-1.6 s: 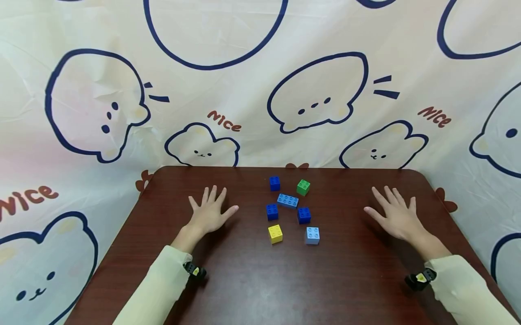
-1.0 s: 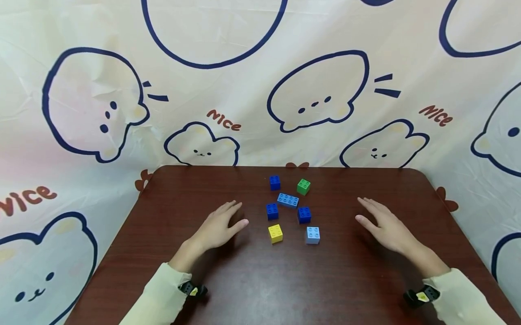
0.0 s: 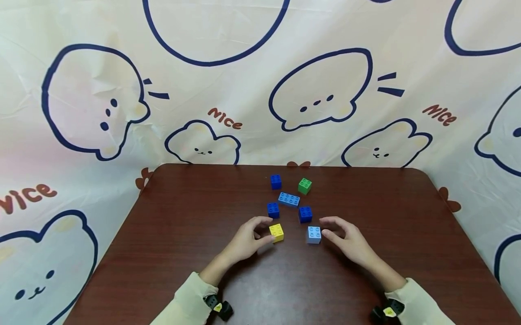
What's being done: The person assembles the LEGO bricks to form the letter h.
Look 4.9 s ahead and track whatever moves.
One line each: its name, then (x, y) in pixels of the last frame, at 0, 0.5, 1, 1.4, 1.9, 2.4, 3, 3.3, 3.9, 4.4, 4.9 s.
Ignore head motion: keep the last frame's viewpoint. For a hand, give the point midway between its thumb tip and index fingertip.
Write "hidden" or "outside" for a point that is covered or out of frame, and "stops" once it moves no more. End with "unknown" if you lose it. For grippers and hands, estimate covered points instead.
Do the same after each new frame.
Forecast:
yellow square brick: (277, 233) (277, 233) (280, 233) (284, 233) (290, 234) (295, 237) (299, 243) stops
light blue square brick: (313, 235) (313, 235) (313, 235) (314, 235) (311, 230) (304, 229) (301, 231) stops
left hand: (268, 229) (270, 231) (273, 231) (276, 231) (282, 232) (289, 234) stops
right hand: (316, 226) (309, 231) (309, 232) (309, 231) (306, 225) (300, 225) (296, 227) (296, 228) stops

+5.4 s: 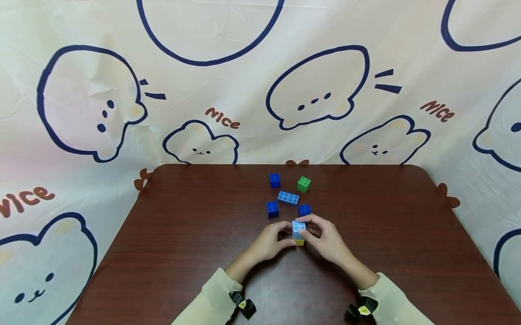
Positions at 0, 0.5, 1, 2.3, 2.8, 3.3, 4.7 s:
yellow square brick: (299, 242) (299, 243) (299, 243) (300, 243) (296, 244) (284, 246) (240, 234)
light blue square brick: (299, 229) (299, 231) (299, 231) (299, 231) (294, 233) (282, 234) (236, 223)
left hand: (291, 235) (291, 235) (291, 235) (293, 236) (288, 238) (276, 239) (232, 228)
right hand: (291, 226) (292, 229) (291, 228) (293, 227) (301, 216) (304, 209) (299, 209)

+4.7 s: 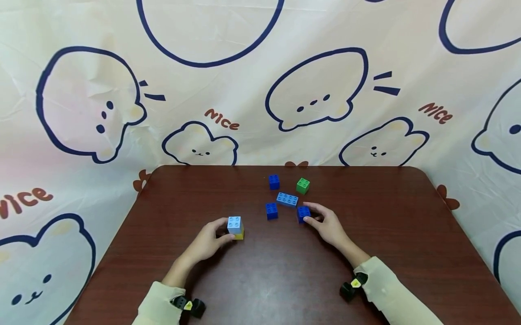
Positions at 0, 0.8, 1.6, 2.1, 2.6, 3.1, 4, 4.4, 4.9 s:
dark blue square brick: (272, 211) (272, 211) (272, 211) (272, 211) (272, 211) (272, 211) (273, 211) (275, 213) (280, 220)
left hand: (231, 229) (224, 228) (224, 216) (245, 214) (268, 216) (267, 209) (266, 208) (270, 211) (275, 218)

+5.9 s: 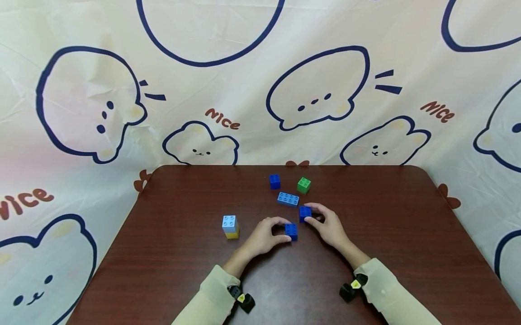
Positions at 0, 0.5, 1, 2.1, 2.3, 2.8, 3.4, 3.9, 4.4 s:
dark blue square brick: (305, 214) (307, 215) (309, 215) (296, 225) stops
right hand: (299, 211) (301, 210) (304, 211) (291, 224) (289, 224) (288, 226) stops

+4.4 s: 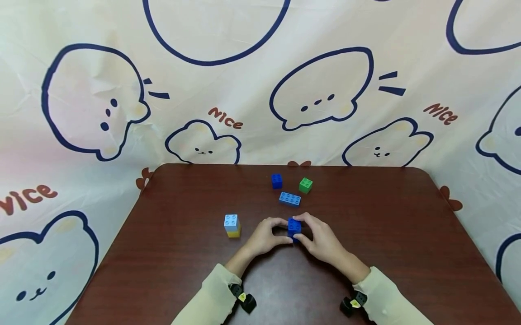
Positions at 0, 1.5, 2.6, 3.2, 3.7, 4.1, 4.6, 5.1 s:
yellow square brick: (234, 234) (234, 234) (234, 234) (234, 234) (238, 234) (245, 236) (257, 236) (271, 237)
light blue square brick: (231, 223) (231, 223) (231, 223) (231, 223) (234, 223) (242, 225) (254, 225) (269, 226)
left hand: (288, 232) (269, 244) (212, 237) (224, 224) (227, 226) (235, 227) (247, 228) (262, 228)

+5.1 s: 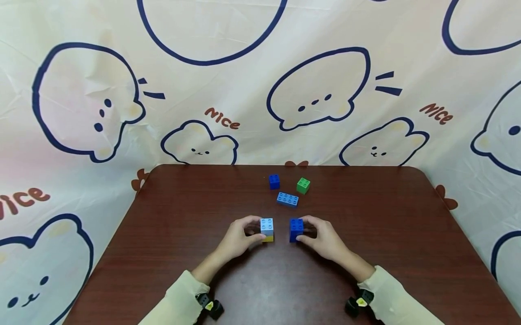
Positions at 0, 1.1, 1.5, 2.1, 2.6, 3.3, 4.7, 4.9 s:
yellow square brick: (269, 238) (284, 238) stops
light blue square brick: (267, 227) (282, 226) stops
left hand: (260, 229) (275, 229) stops
right hand: (291, 230) (295, 228) (295, 229) (306, 224) (303, 204) (287, 200) stops

